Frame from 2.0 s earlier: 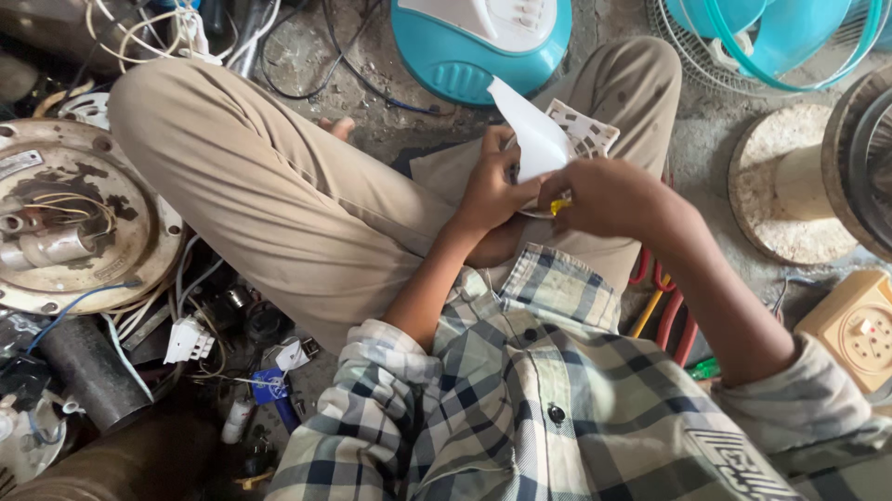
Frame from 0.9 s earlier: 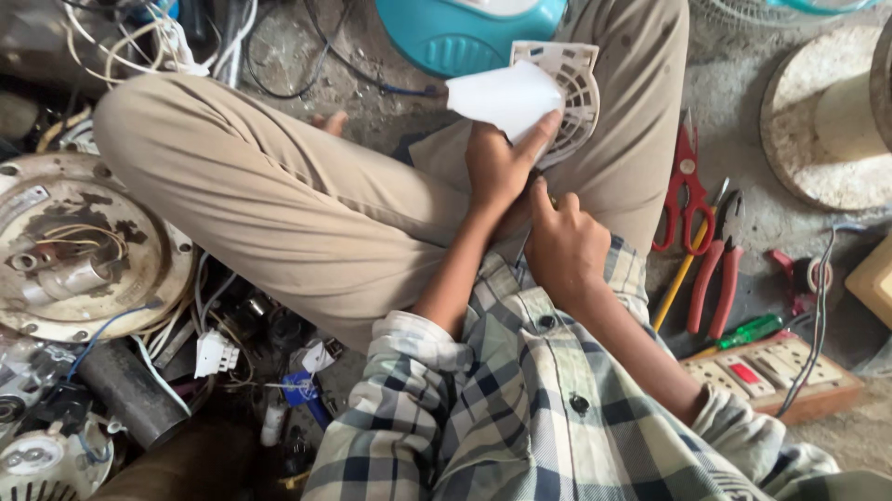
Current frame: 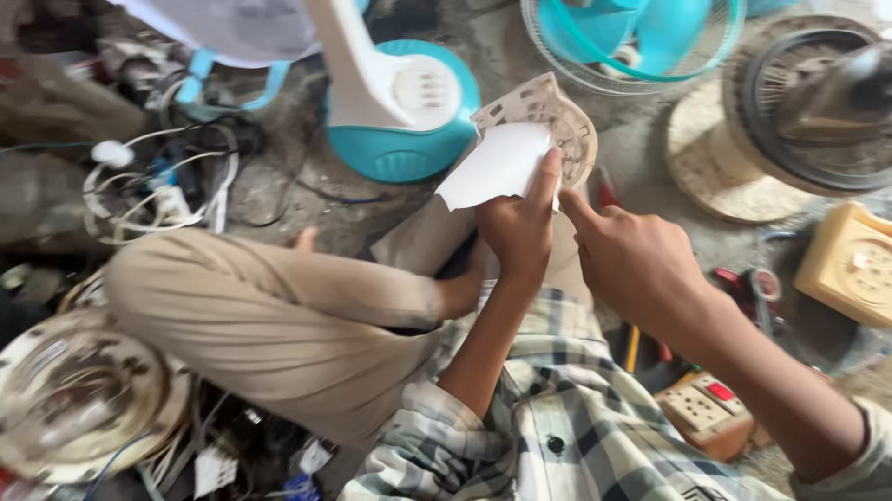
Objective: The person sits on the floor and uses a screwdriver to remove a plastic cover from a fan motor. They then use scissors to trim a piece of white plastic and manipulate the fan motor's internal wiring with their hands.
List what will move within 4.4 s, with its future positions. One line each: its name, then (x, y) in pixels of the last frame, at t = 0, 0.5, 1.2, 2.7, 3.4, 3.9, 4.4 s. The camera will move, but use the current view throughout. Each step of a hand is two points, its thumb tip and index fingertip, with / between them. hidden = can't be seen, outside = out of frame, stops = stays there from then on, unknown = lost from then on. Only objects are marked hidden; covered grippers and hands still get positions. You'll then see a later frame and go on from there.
round white vented motor cover: (549, 134) (501, 175) (479, 184) (478, 195) (462, 196) stops
broken white plastic piece: (499, 164) (479, 215) (526, 183) (540, 167) (511, 164) (475, 133) (478, 134)
small yellow screwdriver: hidden hidden (519, 222) (532, 217) (527, 213) (527, 183) (512, 175)
left hand: (551, 163)/(537, 162) (517, 226)/(470, 183) (498, 145)/(466, 147) (488, 180)/(477, 172) (460, 182)/(461, 175) (454, 185)/(453, 184) (446, 185)/(449, 185)
right hand: (590, 247)/(575, 203) (537, 260)/(529, 240) (539, 244)/(523, 222) (555, 229)/(548, 220) (543, 232)/(532, 221) (541, 196)/(544, 192) (534, 183)/(517, 177)

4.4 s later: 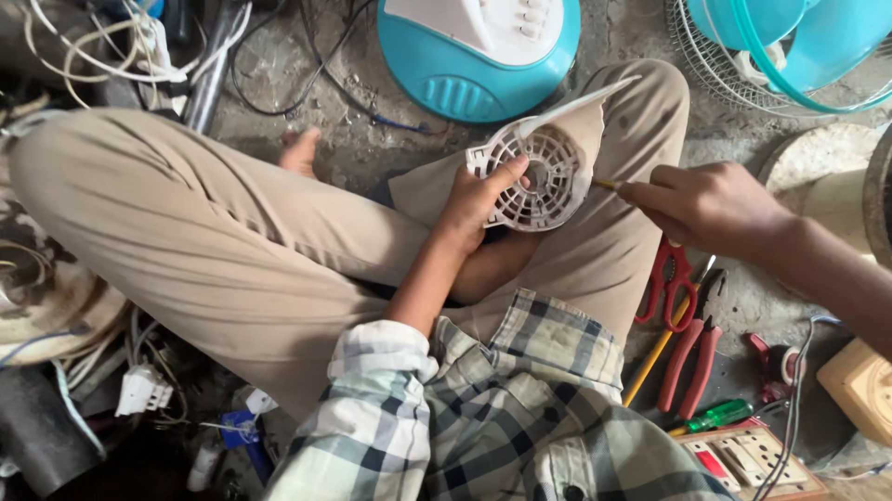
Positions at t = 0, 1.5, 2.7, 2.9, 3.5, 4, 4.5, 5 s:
round white vented motor cover: (534, 175) (511, 137) (551, 184) (558, 187) (612, 216) (572, 214) (559, 199) (572, 170)
broken white plastic piece: (583, 114) (517, 197) (591, 118) (613, 130) (684, 160) (645, 169) (635, 160) (596, 91)
small yellow screwdriver: (610, 185) (659, 196) (635, 190) (633, 197) (694, 234) (652, 232) (630, 230) (654, 220)
left hand: (519, 162)/(521, 162) (492, 170)/(494, 138) (566, 169)/(522, 136) (588, 152)/(545, 135) (634, 147)/(608, 146) (594, 155)/(575, 153) (608, 158)/(548, 151) (596, 128)/(547, 142)
right hand: (634, 205)/(616, 190) (683, 234)/(665, 206) (642, 180)/(623, 176) (649, 190)/(631, 192) (717, 238)/(691, 224) (652, 244)/(640, 226) (644, 245)/(634, 225) (646, 228)/(649, 212)

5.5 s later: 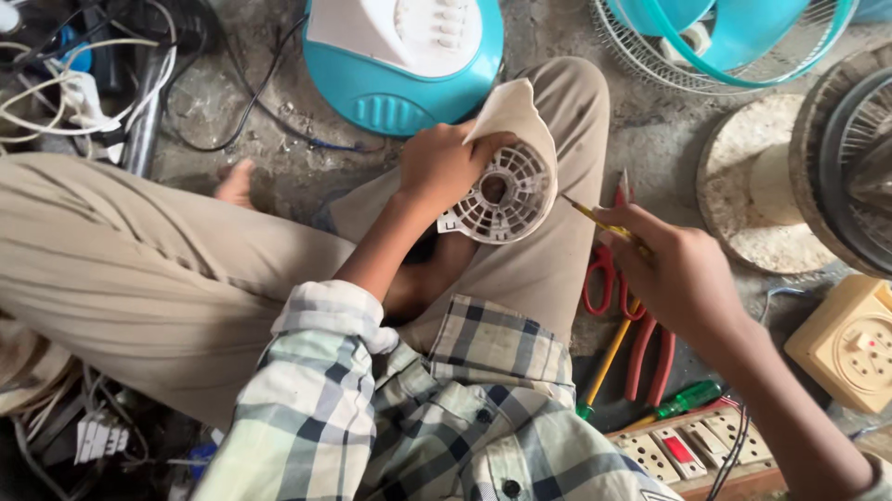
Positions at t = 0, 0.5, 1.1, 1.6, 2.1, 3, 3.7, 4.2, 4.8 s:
round white vented motor cover: (499, 189) (506, 193) (508, 190) (501, 192) (500, 195) (503, 194) (507, 192) (496, 214) (505, 195)
broken white plastic piece: (513, 114) (551, 127) (557, 141) (536, 152) (521, 156) (524, 134) (542, 141) (514, 164) (550, 152)
small yellow screwdriver: (608, 225) (589, 210) (573, 196) (587, 189) (583, 195) (575, 186) (577, 186) (561, 178) (587, 180)
left hand: (511, 135)/(482, 143) (526, 138)/(482, 150) (505, 136)/(489, 146) (494, 149)/(476, 154) (488, 152)/(473, 151) (506, 143)/(481, 155) (491, 143)/(477, 155) (494, 172)/(471, 171) (500, 145)/(485, 154)
right hand: (613, 239)/(602, 209) (596, 232)/(589, 210) (576, 214)/(572, 196) (595, 206)/(579, 183) (592, 207)/(582, 190) (599, 216)/(589, 190) (569, 193)/(566, 183) (579, 193)/(567, 174) (604, 176)/(594, 173)

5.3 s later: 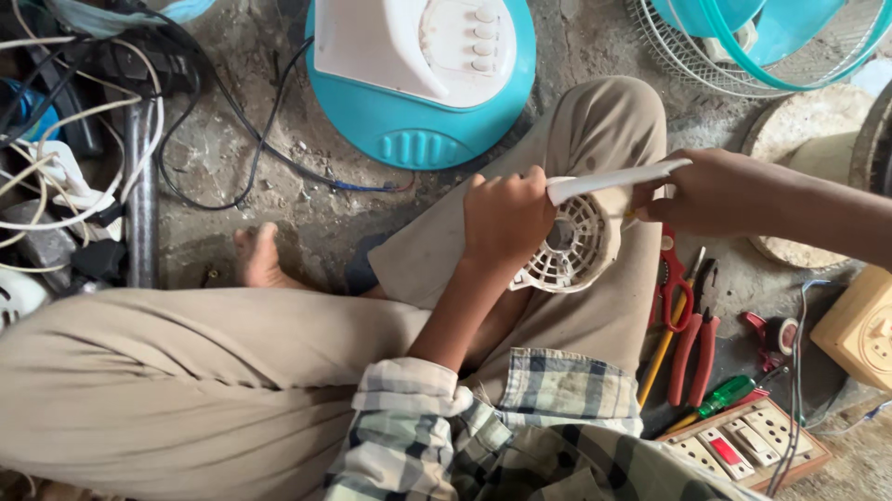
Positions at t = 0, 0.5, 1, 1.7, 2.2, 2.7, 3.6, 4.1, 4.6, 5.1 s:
round white vented motor cover: (564, 241) (561, 245) (564, 243) (571, 237) (576, 238) (574, 237) (563, 247) (552, 250) (568, 260) (570, 244)
broken white plastic piece: (613, 184) (614, 209) (596, 200) (615, 187) (622, 185) (622, 191) (600, 205) (633, 213) (571, 219) (592, 198)
small yellow screwdriver: (640, 213) (650, 217) (661, 221) (659, 226) (647, 236) (653, 221) (655, 207) (656, 202) (620, 212) (599, 169)
left hand: (549, 185)/(536, 198) (553, 197)/(536, 195) (555, 201)/(541, 197) (567, 192)/(543, 193) (571, 193)/(550, 194) (566, 189)/(547, 189) (547, 196)/(534, 200) (577, 216)/(527, 204) (573, 210)/(545, 199) (583, 204)/(547, 191)
right hand: (646, 220)/(636, 211) (686, 224)/(659, 214) (681, 232)/(653, 214) (690, 226)/(679, 227) (675, 270)/(664, 233) (659, 232)/(648, 216) (681, 249)/(642, 224) (690, 220)/(645, 197) (650, 227)/(642, 212) (610, 214)/(608, 159)

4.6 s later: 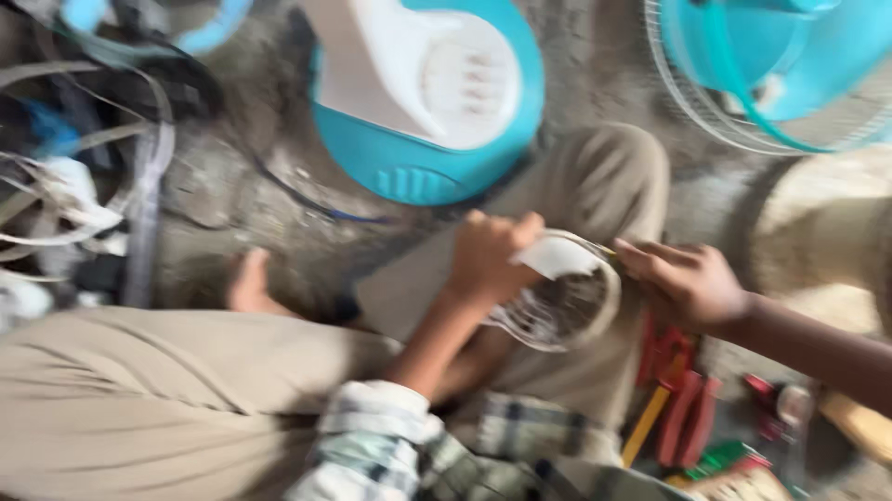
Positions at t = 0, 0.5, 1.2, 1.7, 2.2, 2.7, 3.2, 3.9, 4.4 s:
round white vented motor cover: (555, 296) (558, 281) (565, 263) (584, 276) (598, 266) (524, 264) (536, 267) (550, 216) (543, 213)
broken white plastic piece: (560, 256) (582, 246) (573, 340) (568, 359) (567, 367) (525, 373) (630, 325) (718, 198) (680, 293)
small yellow screwdriver: (610, 253) (588, 214) (640, 336) (590, 365) (581, 357) (551, 358) (602, 290) (675, 193) hidden
left hand: (563, 248)/(536, 234) (573, 243)/(538, 227) (574, 261)/(546, 235) (589, 288)/(574, 252) (628, 286)/(583, 246) (593, 256)/(591, 242) (599, 225)/(580, 214) (609, 180)/(565, 161) (589, 184)/(562, 176)
right hand: (640, 271)/(632, 256) (597, 258)/(598, 205) (614, 321)/(625, 316) (590, 358)/(594, 344) (600, 358)/(596, 343) (568, 346)/(557, 331) (597, 319)/(570, 298) (741, 173)/(698, 150) (645, 256)/(619, 246)

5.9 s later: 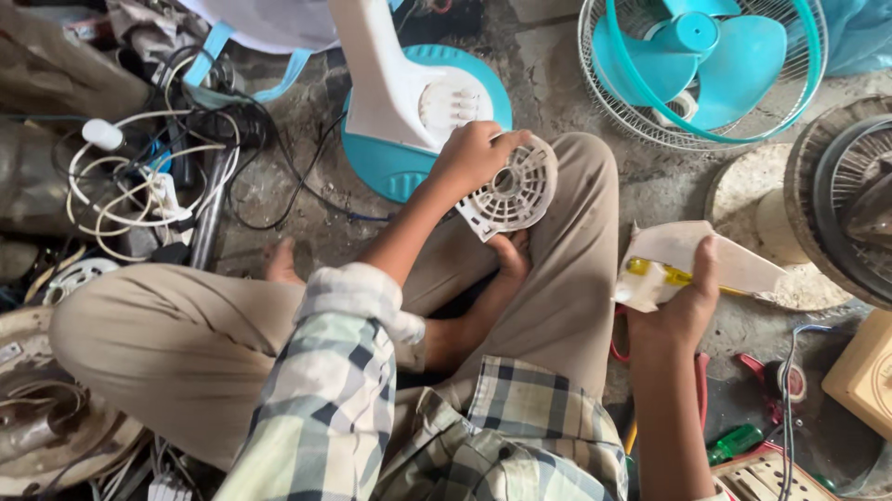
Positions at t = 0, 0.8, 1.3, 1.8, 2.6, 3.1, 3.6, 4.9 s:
round white vented motor cover: (507, 184) (485, 179) (453, 175) (444, 201) (415, 235) (417, 245) (403, 229) (421, 212)
broken white plastic piece: (690, 256) (750, 197) (718, 180) stops
small yellow screwdriver: (669, 274) (741, 230) (717, 251) (523, 280) (516, 274) (478, 247) (523, 249) (482, 248)
left hand: (527, 135)/(498, 152) (463, 136)/(462, 164) (394, 149)/(413, 151) (388, 199)/(406, 196) (386, 217)/(392, 221) (401, 224)/(395, 242) (368, 213)/(377, 225) (414, 234)/(412, 237)
right hand: (713, 242)/(691, 230) (757, 212)/(772, 205) (743, 205)/(747, 164) (499, 243)/(483, 223) (506, 229)/(498, 223) (437, 261)/(441, 235) (526, 199)/(520, 209) (458, 224)/(454, 220)

